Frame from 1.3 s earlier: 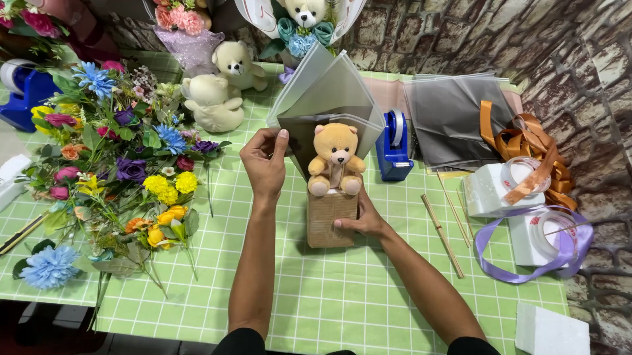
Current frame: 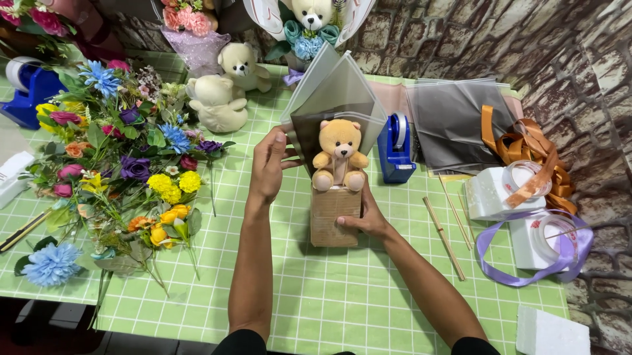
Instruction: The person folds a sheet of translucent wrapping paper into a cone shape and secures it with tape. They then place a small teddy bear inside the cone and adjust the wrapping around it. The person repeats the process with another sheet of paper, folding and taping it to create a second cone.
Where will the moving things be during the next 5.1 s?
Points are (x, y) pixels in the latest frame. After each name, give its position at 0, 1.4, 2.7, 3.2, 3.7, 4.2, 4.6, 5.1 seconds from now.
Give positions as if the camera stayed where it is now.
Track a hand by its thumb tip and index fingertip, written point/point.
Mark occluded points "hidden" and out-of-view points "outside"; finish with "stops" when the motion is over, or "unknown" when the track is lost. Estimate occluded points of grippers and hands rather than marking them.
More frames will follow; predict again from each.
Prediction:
teddy bear on cardboard box with wrapping: (337, 168) (282, 164) (279, 162) (282, 157) stops
translucent gray wrapping sheet: (458, 123) (458, 123) (458, 123) (458, 123) (458, 123) (458, 123) (458, 123) (457, 103)
left hand: (279, 132)/(300, 127) (268, 168)/(254, 153) (265, 164)/(245, 152) (373, 180)/(376, 154) (362, 167)/(366, 169) stops
right hand: (336, 223)/(353, 165) (289, 185)/(310, 156) (297, 185)/(313, 163) (395, 150)/(363, 140) (466, 123)/(463, 117) (418, 139)/(439, 118) (421, 129)/(437, 120) (437, 123)/(439, 124)

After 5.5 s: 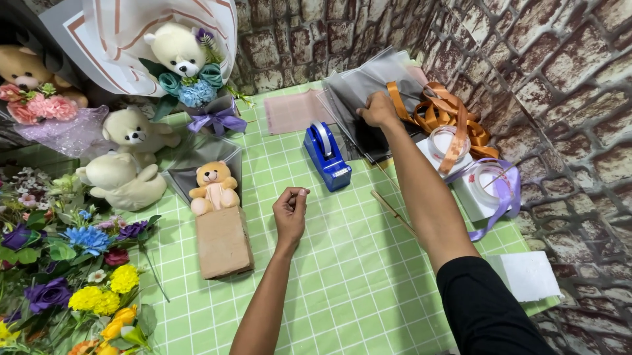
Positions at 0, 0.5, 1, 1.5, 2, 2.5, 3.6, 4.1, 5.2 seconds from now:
translucent gray wrapping sheet: (367, 94) (368, 95) (369, 95) (378, 95) (370, 98) (369, 96) (367, 91) (310, 129) (320, 261)
left hand: (303, 191)/(309, 194) (303, 191)/(309, 193) (303, 191)/(308, 192) (302, 191)/(308, 192) (302, 191)/(308, 193) (302, 191)/(309, 192) (304, 191)/(310, 193) (277, 188)/(275, 182) (284, 235)/(279, 231)
right hand: (360, 110)/(367, 112) (361, 135)/(360, 117) (362, 150)/(362, 107) (371, 107)/(373, 100) (367, 109)/(372, 108) (360, 143)/(367, 118) (390, 89)/(384, 90) (324, 160)/(324, 160) (322, 185)/(341, 164)

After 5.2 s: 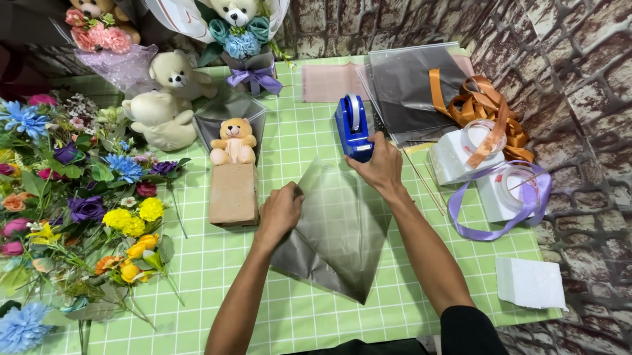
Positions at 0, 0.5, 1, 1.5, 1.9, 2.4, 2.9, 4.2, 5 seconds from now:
translucent gray wrapping sheet: (333, 229) (336, 229) (347, 220) (340, 224) (346, 215) (342, 216) (338, 221) stops
left hand: (302, 199)/(298, 196) (302, 189)/(307, 194) (306, 228)/(298, 187) (290, 211)/(275, 190) (315, 212)/(320, 210) (329, 232)/(322, 205) (328, 239)/(324, 203) (328, 225)/(319, 197) (312, 194)/(314, 192)
right hand: (347, 159)/(370, 141) (361, 156)/(377, 141) (391, 195)/(390, 185) (382, 198)/(389, 176) (411, 170)/(393, 168) (389, 205)/(392, 174) (324, 184)/(320, 171) (323, 174)/(317, 164) (324, 172)/(317, 164)

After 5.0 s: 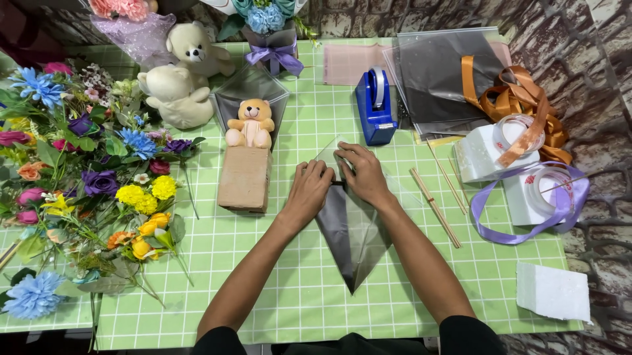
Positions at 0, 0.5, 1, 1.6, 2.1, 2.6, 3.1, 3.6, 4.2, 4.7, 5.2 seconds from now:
left hand: (326, 183)/(328, 182) (333, 185)/(334, 184) (345, 203)/(339, 179) (343, 204)/(333, 177) (341, 204)/(331, 177) (344, 221)/(332, 181) (346, 226)/(335, 183) (345, 214)/(342, 185) (353, 246)/(341, 187) (352, 262)/(344, 186) (351, 272)/(348, 189)
right hand: (341, 161)/(333, 152) (341, 161)/(334, 153) (343, 163)/(331, 146) (339, 165)/(326, 147) (338, 163)/(330, 145) (349, 160)/(332, 149) (349, 161)/(331, 151) (347, 161)/(331, 151) (347, 162)/(333, 152) (390, 257)/(369, 204) (391, 234)/(379, 209)

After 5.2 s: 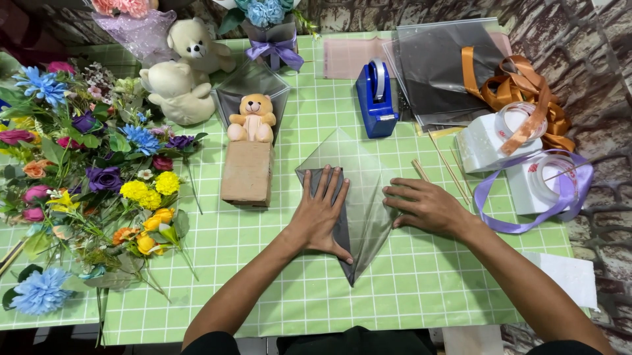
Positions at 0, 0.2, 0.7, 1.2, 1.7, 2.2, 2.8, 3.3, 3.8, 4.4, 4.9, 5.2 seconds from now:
translucent gray wrapping sheet: (353, 203) (353, 204) (345, 199) stops
left hand: (354, 263)/(349, 181) (353, 264)/(349, 181) (353, 262)/(345, 180) (351, 262)/(344, 182) (352, 264)/(341, 183) (359, 234)/(346, 180) (360, 232)/(347, 180) (361, 231)/(346, 180) (360, 231)/(346, 180) (356, 222)/(346, 180) (357, 222)/(346, 176) (359, 228)/(347, 180)
right hand: (393, 226)/(380, 201) (401, 212)/(389, 200) (370, 176)/(362, 172) (352, 179)/(352, 175) (352, 198)/(348, 180) (354, 198)/(351, 180) (355, 196)/(352, 182) (355, 197)/(352, 182) (353, 197)/(352, 182) (368, 215)/(363, 214) (347, 288)/(356, 287) (363, 251)/(357, 248)

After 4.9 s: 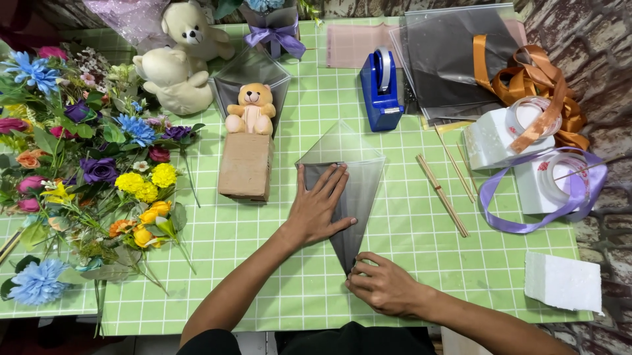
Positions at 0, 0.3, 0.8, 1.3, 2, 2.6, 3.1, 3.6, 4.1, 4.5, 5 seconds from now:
left hand: (357, 219)/(348, 171) (360, 225)/(348, 175) (360, 230)/(348, 176) (360, 234)/(347, 175) (359, 233)/(346, 175) (360, 234)/(336, 160) stops
right hand: (346, 286)/(355, 285) (364, 249)/(357, 246) (395, 174)/(384, 169) (391, 133)/(392, 135) (388, 125)/(389, 127) (404, 137)/(407, 137) (334, 181)/(337, 165) (336, 182)/(339, 169) (341, 179)/(344, 168) (357, 191)/(347, 190) (358, 193)/(341, 187)

